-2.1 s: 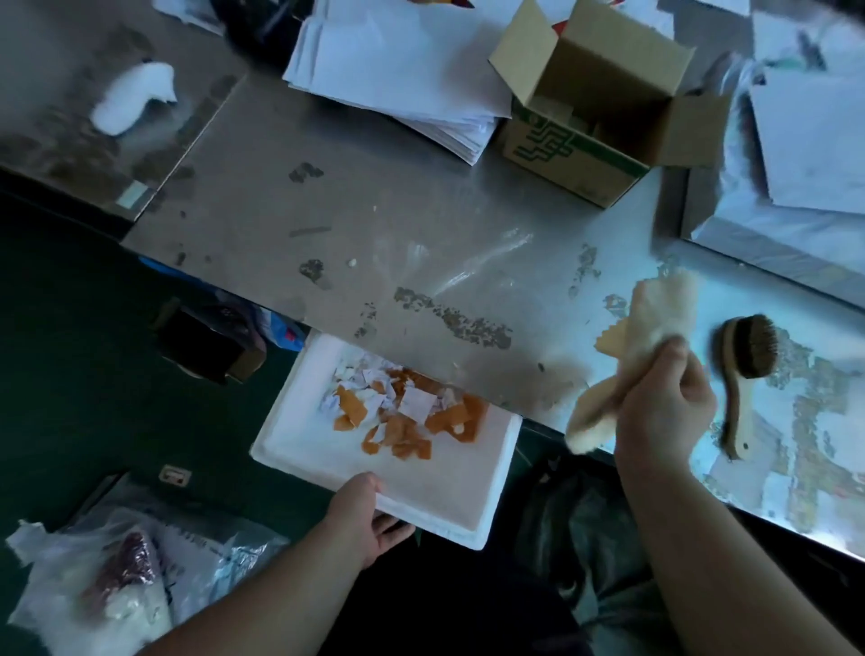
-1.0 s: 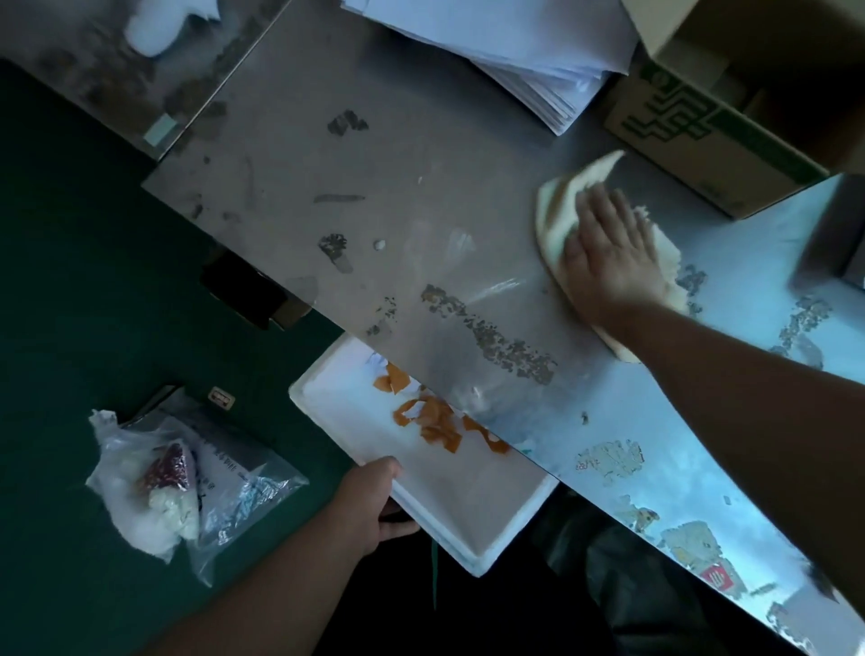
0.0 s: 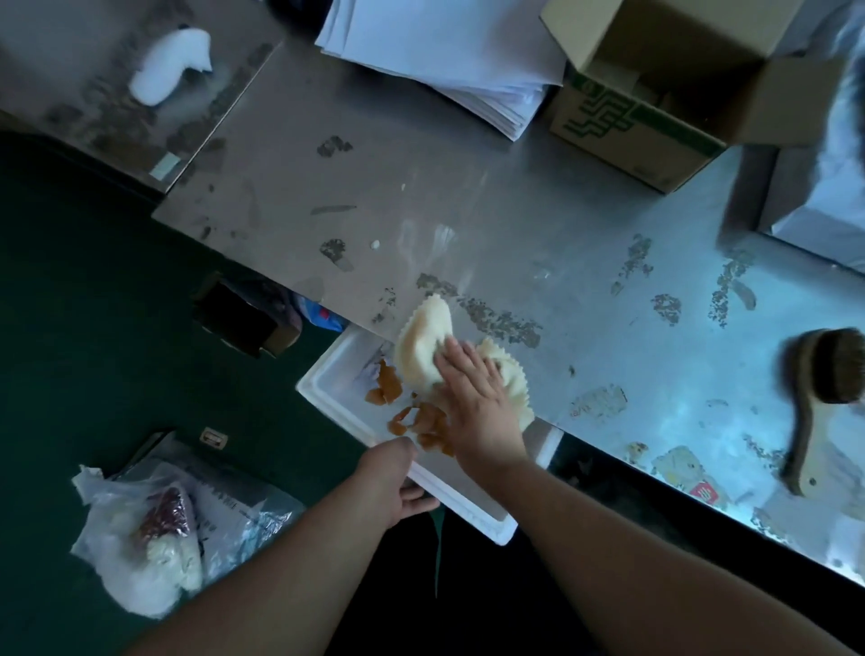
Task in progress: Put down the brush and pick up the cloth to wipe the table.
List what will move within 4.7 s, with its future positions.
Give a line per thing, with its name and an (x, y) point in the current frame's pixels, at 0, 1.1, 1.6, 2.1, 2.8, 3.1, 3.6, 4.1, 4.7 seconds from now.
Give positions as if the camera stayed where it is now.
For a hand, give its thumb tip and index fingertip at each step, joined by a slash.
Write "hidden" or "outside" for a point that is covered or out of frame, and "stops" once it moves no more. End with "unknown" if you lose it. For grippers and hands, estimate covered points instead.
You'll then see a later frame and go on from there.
pale yellow cloth: (457, 360) (551, 242) (415, 172) (427, 293) (599, 353) (688, 350) (594, 354) (435, 365) (743, 365)
left hand: (420, 456)/(420, 467) (399, 442)/(405, 448) (390, 438)/(396, 435) (411, 440)/(417, 443) (424, 440)/(428, 449) (441, 449)/(441, 459) (435, 452)/(434, 463) stops
right hand: (450, 393)/(440, 354) (546, 236)/(554, 233) (399, 182)/(388, 176) (415, 322)/(397, 311) (640, 331)/(637, 316) (725, 342)/(726, 336) (586, 372)/(592, 357) (431, 376)/(428, 366) (773, 371)/(761, 373)

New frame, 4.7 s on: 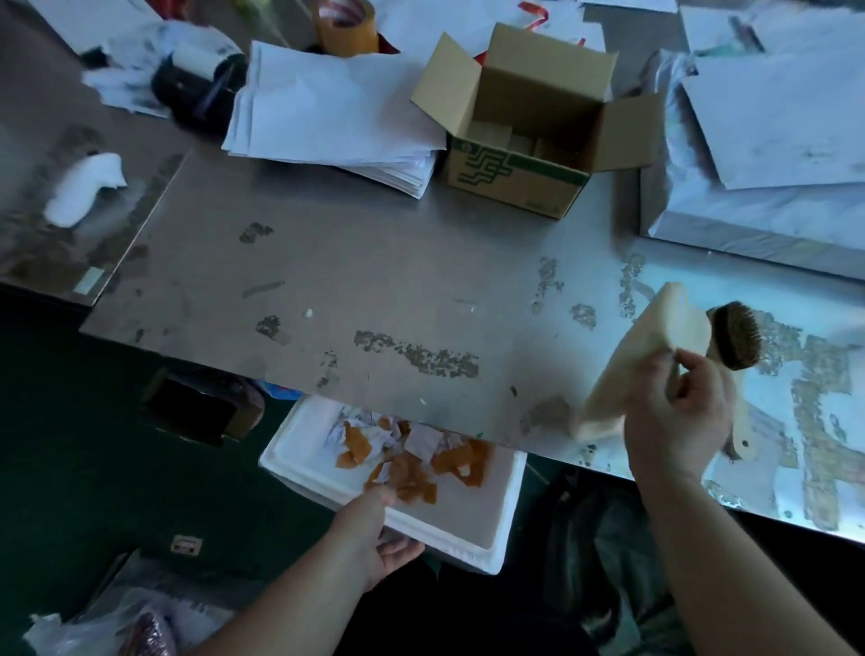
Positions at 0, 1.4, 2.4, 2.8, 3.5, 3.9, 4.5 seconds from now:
pale yellow cloth: (646, 354) (385, 425) (607, 317) (469, 252) (341, 358) (362, 399) (604, 324)
white foam box with scraps: (397, 473) (398, 470) (399, 468) (388, 458) (385, 454) (393, 464) (402, 466)
left hand: (403, 498)/(404, 513) (395, 484)/(408, 493) (393, 490)/(396, 498) (371, 475)/(376, 484) (367, 469)/(370, 478) (385, 478)/(390, 491) (401, 481)/(405, 495)
right hand: (668, 354)/(663, 358) (383, 462)/(372, 445) (592, 300)/(618, 284) (438, 246)/(441, 219) (337, 388)/(303, 366) (393, 423)/(376, 402) (656, 307)/(661, 305)

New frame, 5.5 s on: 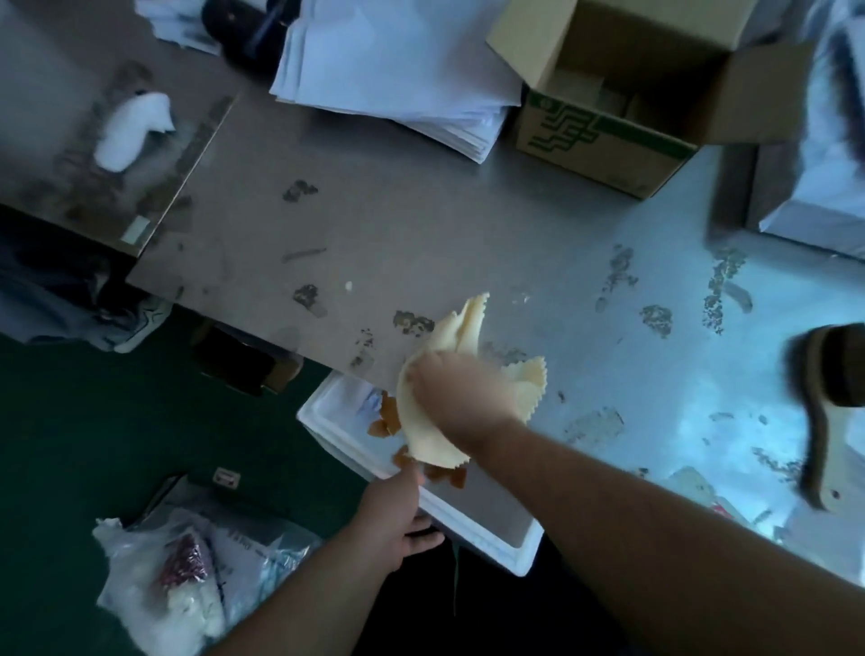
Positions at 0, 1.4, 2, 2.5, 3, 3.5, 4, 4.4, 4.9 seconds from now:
pale yellow cloth: (459, 381) (471, 388) (735, 390) (653, 246) (452, 306) (560, 410) (680, 391) (473, 369) (686, 397)
white foam box with scraps: (426, 463) (433, 454) (434, 457) (439, 455) (444, 457) (440, 461) (435, 464) (419, 466) (424, 463)
left hand: (426, 473)/(430, 489) (431, 480)/(436, 494) (435, 480)/(433, 494) (430, 472)/(434, 478) (426, 465)/(432, 476) (438, 475)/(441, 488) (425, 480)/(426, 491) (404, 475)/(404, 487) (409, 475)/(411, 486)
right hand: (418, 378)/(431, 376) (432, 387)/(436, 401) (779, 359)/(768, 362) (645, 222)/(650, 223) (435, 344)/(437, 334) (614, 352)/(596, 384) (658, 350)/(663, 367) (426, 398)/(432, 388) (760, 342)/(742, 364)

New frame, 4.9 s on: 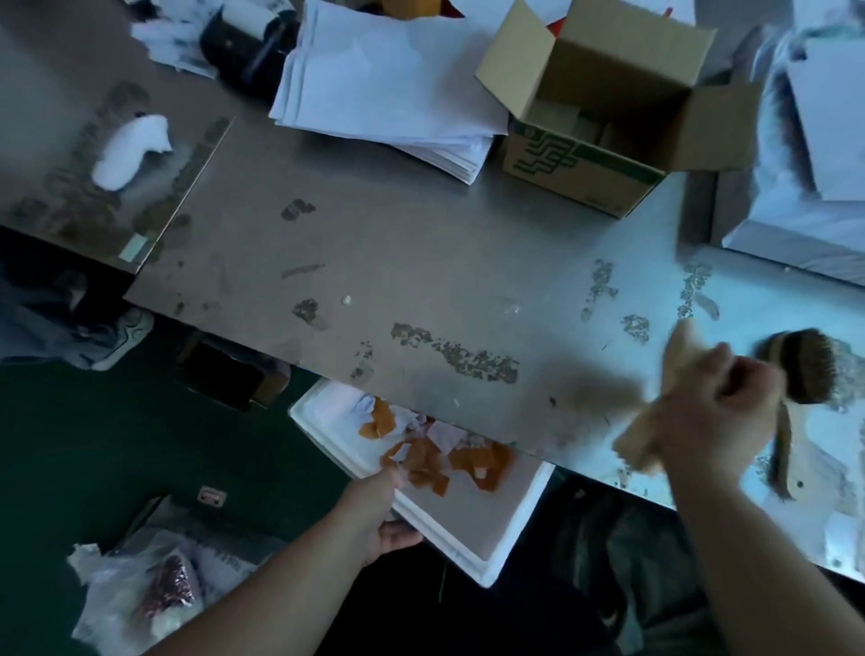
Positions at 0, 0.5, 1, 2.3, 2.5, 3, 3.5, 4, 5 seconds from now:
pale yellow cloth: (668, 399) (614, 298) (406, 202) (725, 390) (688, 311) (460, 218) (429, 389) (772, 339) (465, 443)
white foam box with scraps: (424, 471) (432, 477) (444, 468) (416, 469) (418, 478) (436, 480) (426, 469) (429, 458) (431, 458)
left hand: (410, 483)/(412, 494) (404, 485)/(409, 492) (393, 480)/(398, 477) (434, 485)/(438, 495) (431, 488)/(435, 499) (424, 482)/(431, 486) (433, 489)/(435, 499) (438, 497)/(444, 506) (423, 507)/(423, 520)
right hand: (730, 348)/(715, 368) (591, 276)/(629, 266) (379, 218)/(369, 205) (682, 347)/(705, 343) (652, 277)/(685, 271) (420, 240)/(418, 210) (415, 408)/(396, 408) (737, 339)/(722, 324) (476, 414)/(487, 412)

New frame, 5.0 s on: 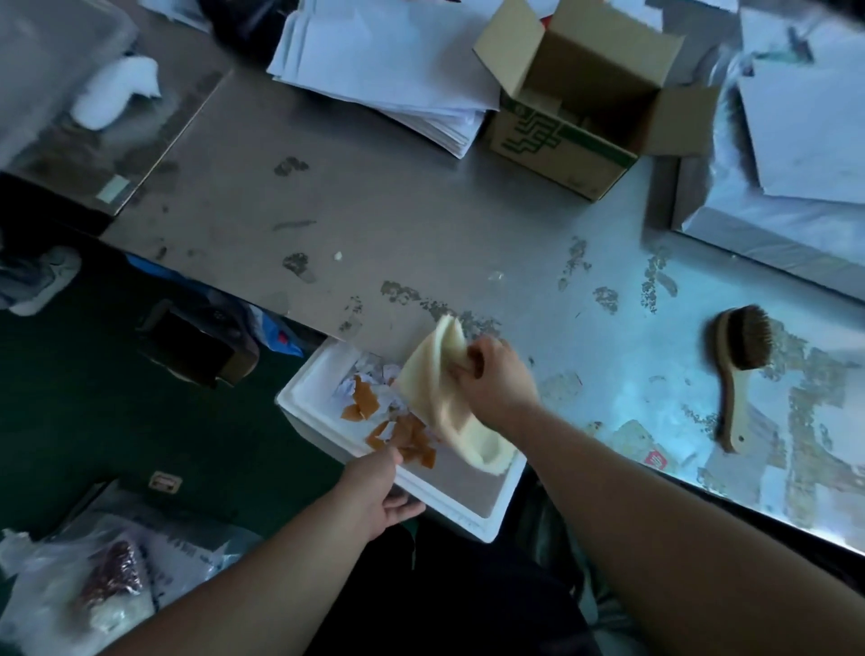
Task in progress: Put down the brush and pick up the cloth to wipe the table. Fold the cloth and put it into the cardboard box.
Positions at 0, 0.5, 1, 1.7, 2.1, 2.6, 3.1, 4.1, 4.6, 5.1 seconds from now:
pale yellow cloth: (449, 395) (414, 438) (392, 491) (374, 448) (356, 441) (362, 436) (404, 431) outside outside hidden
white foam box with scraps: (406, 433) (389, 443) (376, 461) (382, 425) stops
left hand: (404, 460)/(404, 472) (374, 500)/(376, 507) (355, 515)/(358, 526) (344, 475)/(346, 500) (326, 506)/(340, 514) (320, 496)/(334, 501) (411, 423)/(419, 371) unknown
right hand: (460, 367)/(471, 366) (407, 429)/(442, 434) (383, 446)/(425, 466) (380, 462)/(392, 451) (374, 436)/(386, 433) (373, 440)/(384, 438) (404, 410)/(422, 412) outside outside unknown

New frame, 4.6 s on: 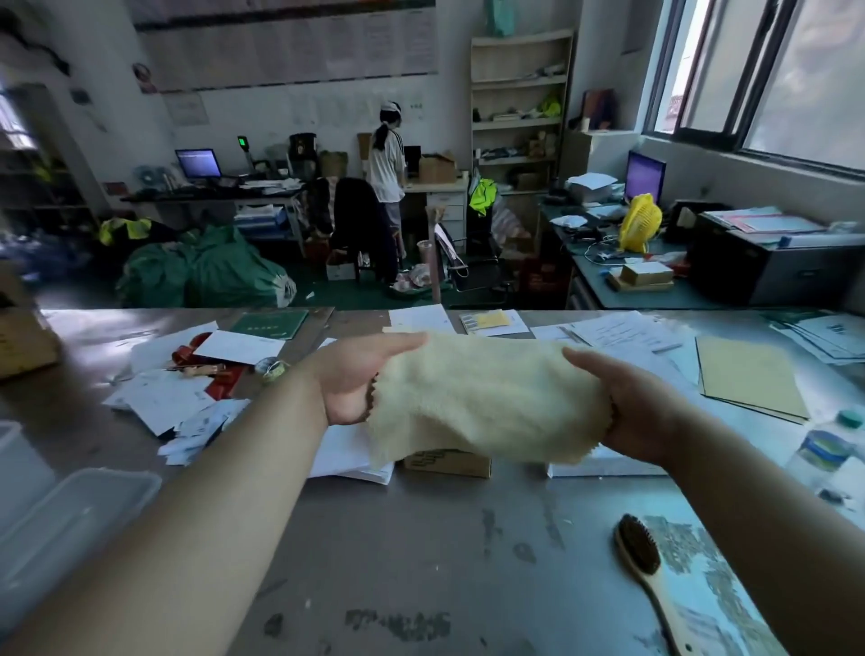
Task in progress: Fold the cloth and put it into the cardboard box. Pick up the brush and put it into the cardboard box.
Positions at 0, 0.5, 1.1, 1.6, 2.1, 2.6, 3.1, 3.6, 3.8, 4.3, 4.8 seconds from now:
pale yellow cloth: (487, 398) (486, 337) (501, 333) (471, 304) (458, 399) (444, 553) (449, 581) (456, 493) (457, 425) (435, 425) (446, 417)
left hand: (429, 340)/(442, 358) (397, 327)/(414, 302) (371, 325)/(408, 296) (330, 263)/(352, 240) (351, 364)/(386, 369) (408, 500)/(405, 521) (449, 518)/(455, 534) (429, 470)/(432, 472) (410, 438)/(418, 440) (398, 448)/(406, 449) (443, 445)/(453, 450)
right hand: (562, 358)/(536, 364) (580, 338)/(551, 313) (618, 294)/(580, 264) (612, 253)/(589, 235) (556, 342)/(524, 360) (496, 509)/(492, 516) (455, 526)/(446, 540) (469, 468)/(466, 472) (469, 404)/(466, 406) (446, 416)/(446, 421) (469, 412)/(466, 408)

